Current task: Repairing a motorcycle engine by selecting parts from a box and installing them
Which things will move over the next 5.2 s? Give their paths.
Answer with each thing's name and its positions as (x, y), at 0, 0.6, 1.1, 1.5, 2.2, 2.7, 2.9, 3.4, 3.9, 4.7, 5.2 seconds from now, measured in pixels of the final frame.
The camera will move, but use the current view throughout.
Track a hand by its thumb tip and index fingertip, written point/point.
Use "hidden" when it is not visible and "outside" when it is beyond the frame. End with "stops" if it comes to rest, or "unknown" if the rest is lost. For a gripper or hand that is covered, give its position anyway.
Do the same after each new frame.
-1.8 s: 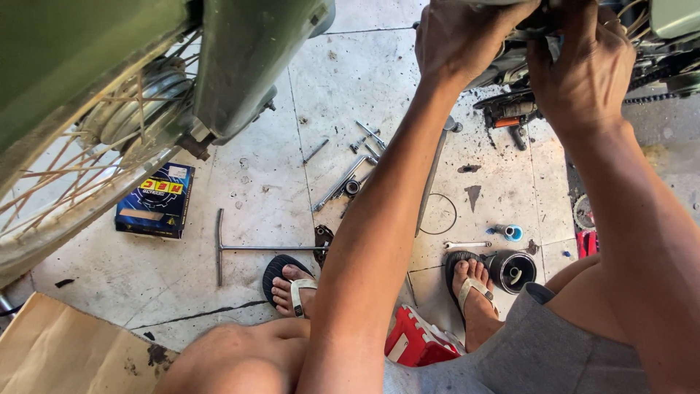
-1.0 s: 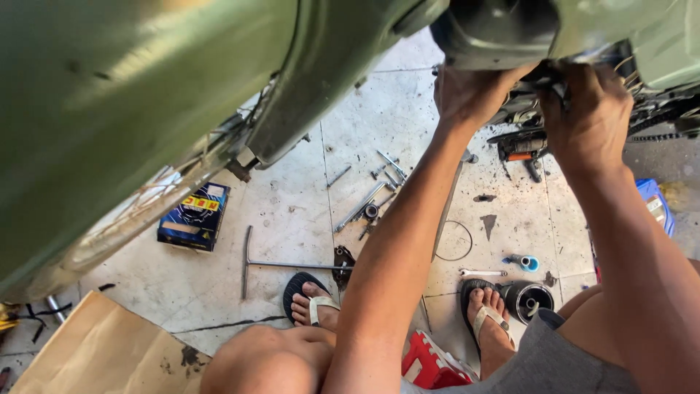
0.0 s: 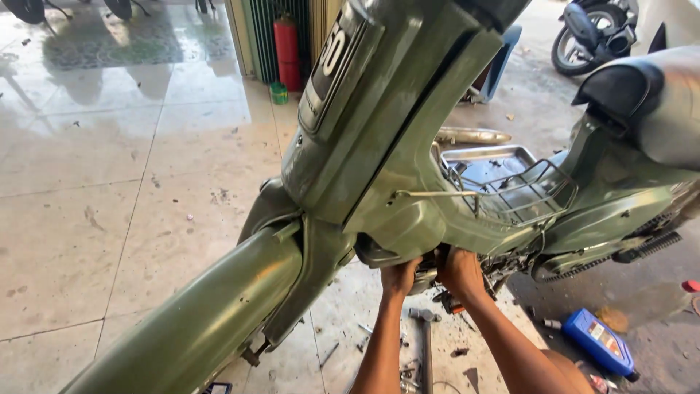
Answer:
black rubber intake hose: hidden hidden hidden hidden (439, 261) (443, 261) (444, 261) (444, 269) (463, 272) (473, 260) (466, 249)
left hand: (426, 257)/(412, 247) (407, 259)/(391, 243) (406, 260)/(387, 244) (408, 260)/(392, 247) (421, 259)/(404, 246) (413, 255)/(395, 243) (410, 256)/(391, 244) (419, 263)/(415, 268) (421, 269)/(416, 271) (412, 263)/(408, 264) (424, 255)/(427, 255)
right hand: (438, 243)/(444, 255) (431, 256)/(443, 252) (429, 257)/(437, 259) (429, 261)/(441, 261) (429, 257)/(439, 258) (430, 259)/(441, 259) (433, 258)/(442, 259) (447, 264)/(445, 255) (456, 272)/(466, 265) (463, 263)/(474, 254) (456, 253)/(469, 242)

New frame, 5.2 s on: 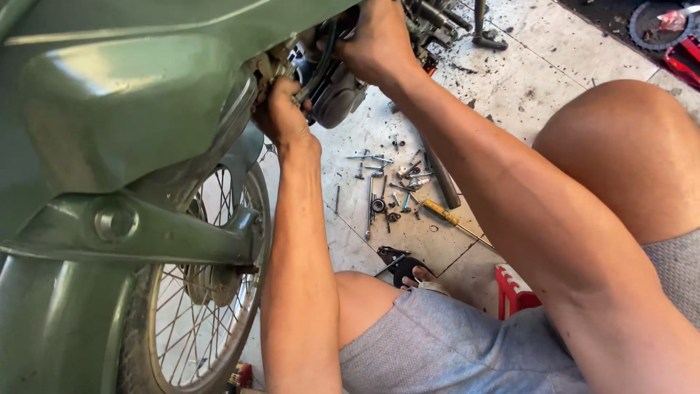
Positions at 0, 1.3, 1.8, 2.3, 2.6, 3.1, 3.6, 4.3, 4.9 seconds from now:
black rubber intake hose: (343, 26) (334, 40) (340, 37) (341, 47) (342, 47) (350, 49) (347, 53) (328, 45) (319, 26)
left hand: (287, 85)/(291, 83) (280, 78)/(291, 74) (289, 71)/(298, 83) (293, 75)/(304, 86) (295, 75)/(305, 82) (297, 78)/(306, 82) (298, 78)/(303, 81) (282, 75)/(293, 78) (292, 53)/(282, 40)
right hand: (332, 45)/(342, 10) (317, 40)/outside (314, 40)/outside (314, 42)/outside (315, 46)/outside (320, 48)/outside (343, 60)/outside (334, 58)/(309, 38) (333, 34)/(306, 21)

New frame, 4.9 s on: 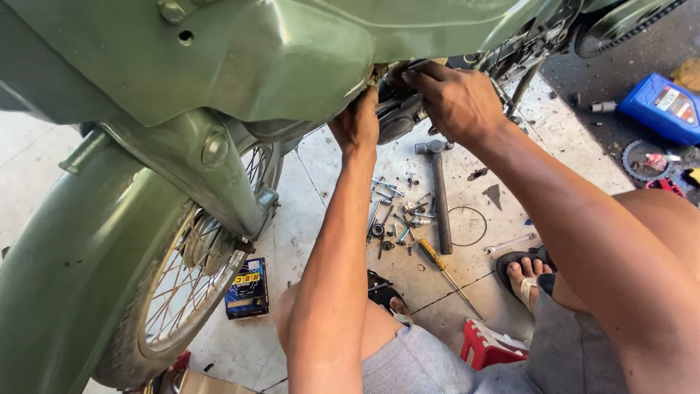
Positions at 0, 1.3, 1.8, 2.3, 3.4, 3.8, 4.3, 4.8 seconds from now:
black rubber intake hose: (409, 77) (395, 69) (382, 81) (369, 93) (391, 85) (390, 83) (393, 88) (397, 89)
right hand: (418, 86)/(401, 70) (402, 96)/(402, 85) unknown

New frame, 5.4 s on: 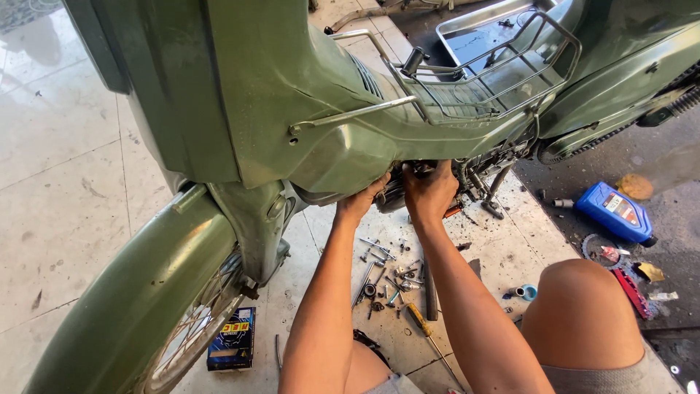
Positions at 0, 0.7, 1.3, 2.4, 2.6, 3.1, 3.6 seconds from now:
left hand: (390, 181)/(377, 164) (391, 178)/(378, 162) (392, 179)/(380, 161) (390, 174)/(378, 158) (391, 175)/(378, 159) (392, 171)/(378, 155) (380, 182)/(364, 171)

